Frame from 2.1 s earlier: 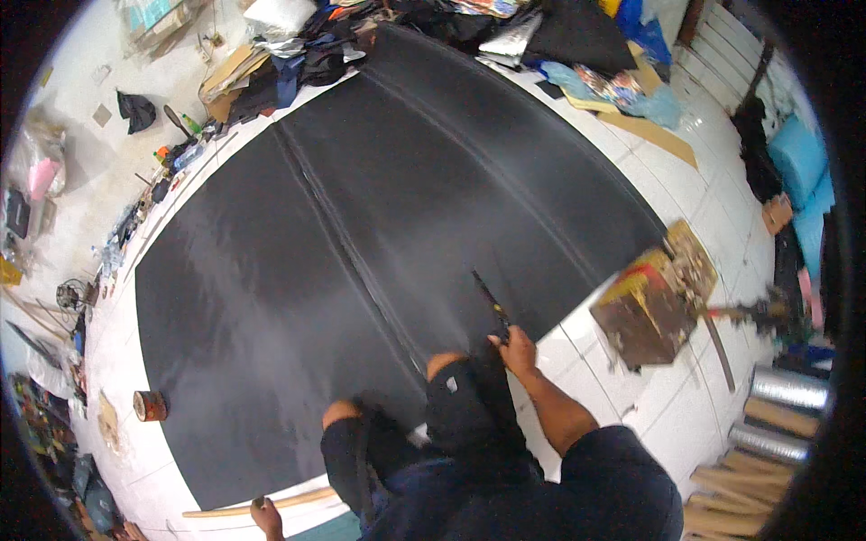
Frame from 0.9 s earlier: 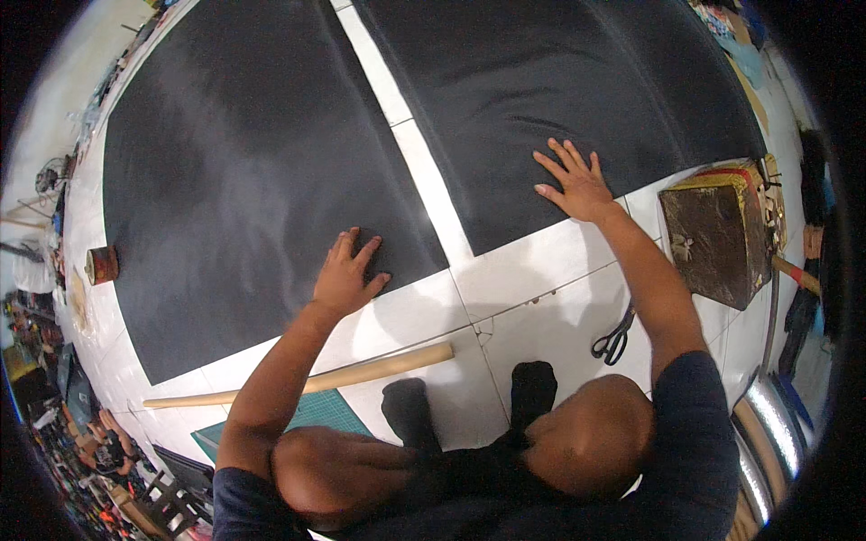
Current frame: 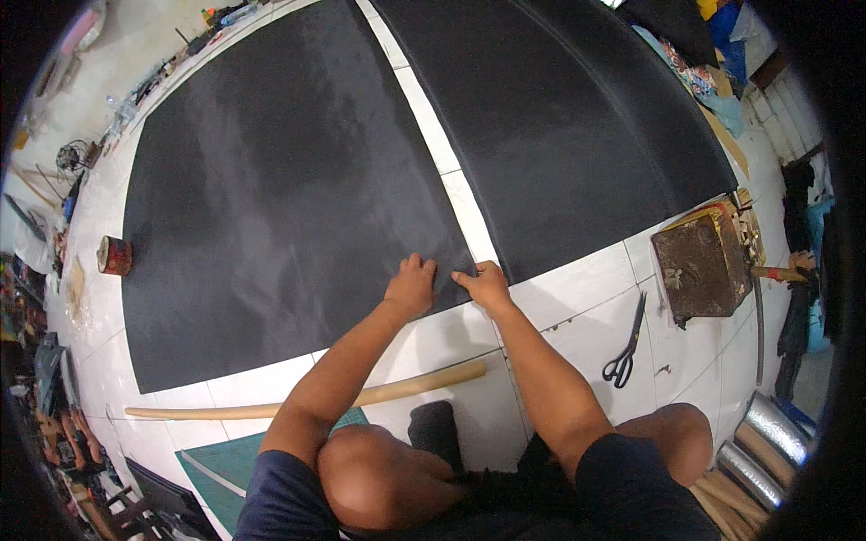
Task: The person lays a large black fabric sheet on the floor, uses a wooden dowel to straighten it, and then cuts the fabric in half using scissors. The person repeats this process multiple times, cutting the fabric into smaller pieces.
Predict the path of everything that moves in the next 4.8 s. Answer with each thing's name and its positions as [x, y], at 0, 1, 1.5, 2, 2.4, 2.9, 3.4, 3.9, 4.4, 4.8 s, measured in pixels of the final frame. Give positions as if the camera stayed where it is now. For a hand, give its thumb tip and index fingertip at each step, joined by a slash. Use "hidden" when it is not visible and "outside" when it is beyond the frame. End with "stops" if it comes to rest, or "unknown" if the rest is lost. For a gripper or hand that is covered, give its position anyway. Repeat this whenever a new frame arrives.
left hand: [431, 292]/[431, 269] [425, 282]/[422, 269] [434, 262]/[424, 271] [428, 267]/[414, 280] [431, 263]/[425, 274] [431, 263]/[428, 273] [438, 267]/[430, 280] [438, 264]/[429, 277] [438, 266]/[430, 278] [442, 266]/[436, 278]
right hand: [453, 275]/[477, 267] [444, 270]/[452, 273] [412, 295]/[425, 278] [427, 283]/[440, 290] [424, 273]/[446, 274] [440, 276]/[455, 281] [431, 281]/[451, 291] [453, 269]/[464, 280] [443, 281]/[455, 289] [429, 282]/[449, 284]

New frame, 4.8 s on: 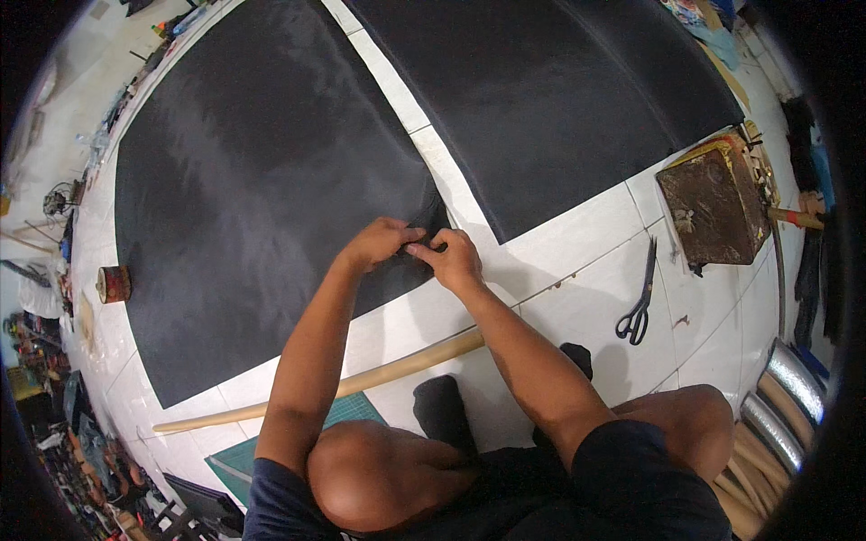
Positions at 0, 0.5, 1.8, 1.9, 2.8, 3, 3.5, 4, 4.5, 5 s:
right hand: [411, 250]/[435, 249] [436, 230]/[451, 226] [423, 238]/[443, 232] [414, 243]/[436, 236] [424, 248]/[440, 252] [440, 231]/[454, 228] [438, 237]/[449, 236] [426, 252]/[442, 250] [422, 246]/[438, 248] [411, 249]/[435, 249]

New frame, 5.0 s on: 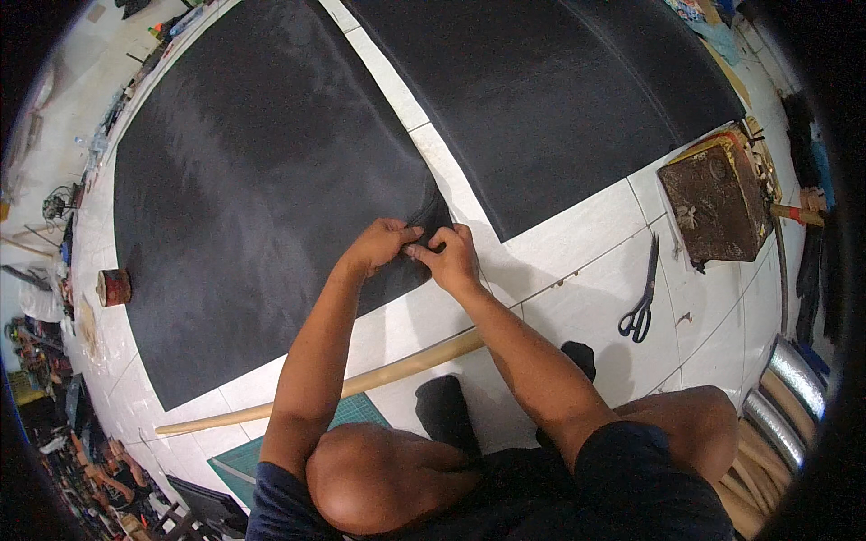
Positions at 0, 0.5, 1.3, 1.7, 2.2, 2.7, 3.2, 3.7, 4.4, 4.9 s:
right hand: [413, 248]/[437, 247] [434, 238]/[455, 228] [442, 230]/[458, 229] [430, 249]/[446, 247] [420, 250]/[439, 252] [413, 252]/[436, 244] [425, 239]/[444, 230] [439, 242]/[449, 242] [446, 239]/[458, 233] [431, 250]/[444, 239]

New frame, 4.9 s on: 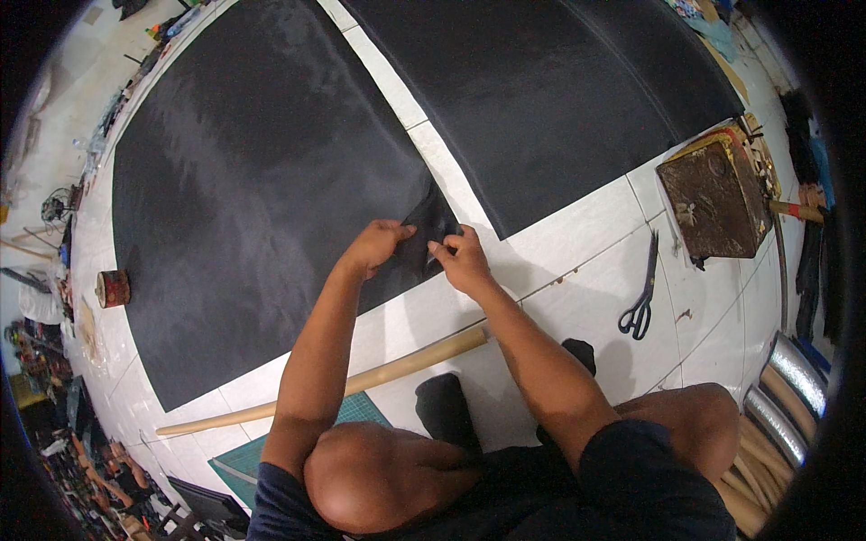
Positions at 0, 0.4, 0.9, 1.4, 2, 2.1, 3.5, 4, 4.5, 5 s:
long black fabric sheet: [547, 91] [547, 91] [547, 91] [547, 91] [547, 91] [547, 91] outside outside outside hidden
cut black fabric sheets: [258, 196] [259, 194] [259, 197] [255, 199] [254, 197] [250, 198] [170, 107] stops
left hand: [415, 229]/[412, 244] [417, 231]/[413, 246] [416, 232]/[411, 247] [414, 229]/[412, 244] [414, 231]/[410, 247] [416, 231]/[411, 246] [342, 234]/[350, 246] outside outside outside
right hand: [430, 248]/[443, 237] [416, 250]/[436, 250] [416, 249]/[435, 240] [413, 246]/[435, 230] [421, 245]/[441, 232] [415, 249]/[436, 242] [620, 23]/[616, 45] unknown

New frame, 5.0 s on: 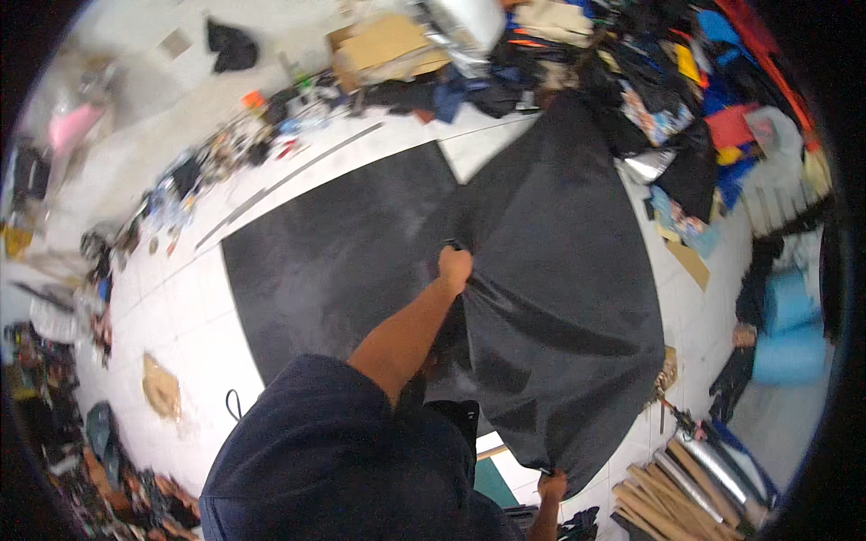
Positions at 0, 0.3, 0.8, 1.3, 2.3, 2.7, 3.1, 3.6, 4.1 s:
long black fabric sheet: [555, 298] [505, 328] [397, 366] [300, 403] [295, 403] [308, 390] [309, 385] [307, 358] [298, 373]
left hand: [454, 257]/[452, 253] [389, 287]/[391, 282] [272, 299]/[279, 288] [210, 321]/[219, 309] [208, 335]/[216, 334] [247, 331]/[253, 334] [257, 304]/[260, 299] [260, 328]/[266, 331] [260, 325]/[264, 327]
right hand: [542, 470]/[547, 469] [465, 493]/[474, 489] [349, 495]/[354, 495] [289, 508]/[293, 507] [286, 479]/[287, 479] [311, 471]/[317, 469] [320, 480]/[327, 479] [268, 409]/[280, 412] [277, 406]/[283, 409]

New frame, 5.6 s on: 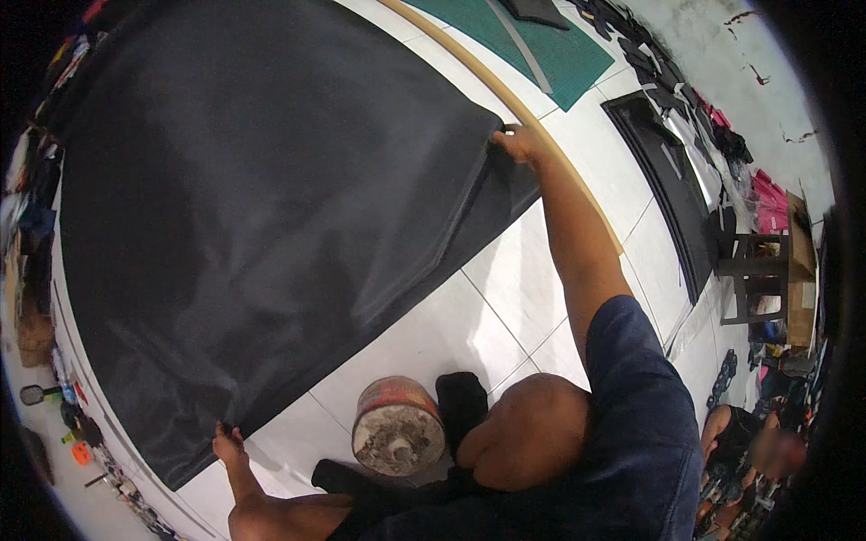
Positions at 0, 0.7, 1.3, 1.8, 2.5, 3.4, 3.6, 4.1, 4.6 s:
round red tin can weight: [398, 426] [398, 426] [398, 426] [398, 426] [366, 428] [281, 346] [285, 299] [285, 299] hidden
long black fabric sheet: [271, 189] [292, 210] [291, 239] [281, 281] [250, 293] [203, 140] stops
left hand: [214, 419]/[222, 422] [221, 428]/[231, 436] [224, 434]/[229, 431] [229, 430]/[235, 434] [233, 428]/[238, 436] [264, 463]/[252, 466] [248, 434]/[243, 433] [206, 496]/[210, 498] outside
right hand: [494, 133]/[511, 125] [538, 177]/[544, 173] [545, 176]/[548, 175] [541, 166]/[548, 155] [396, 420]/[391, 407] [338, 369]/[328, 330] [383, 367]/[360, 328] [724, 342]/[726, 339] [766, 189]/[762, 208]

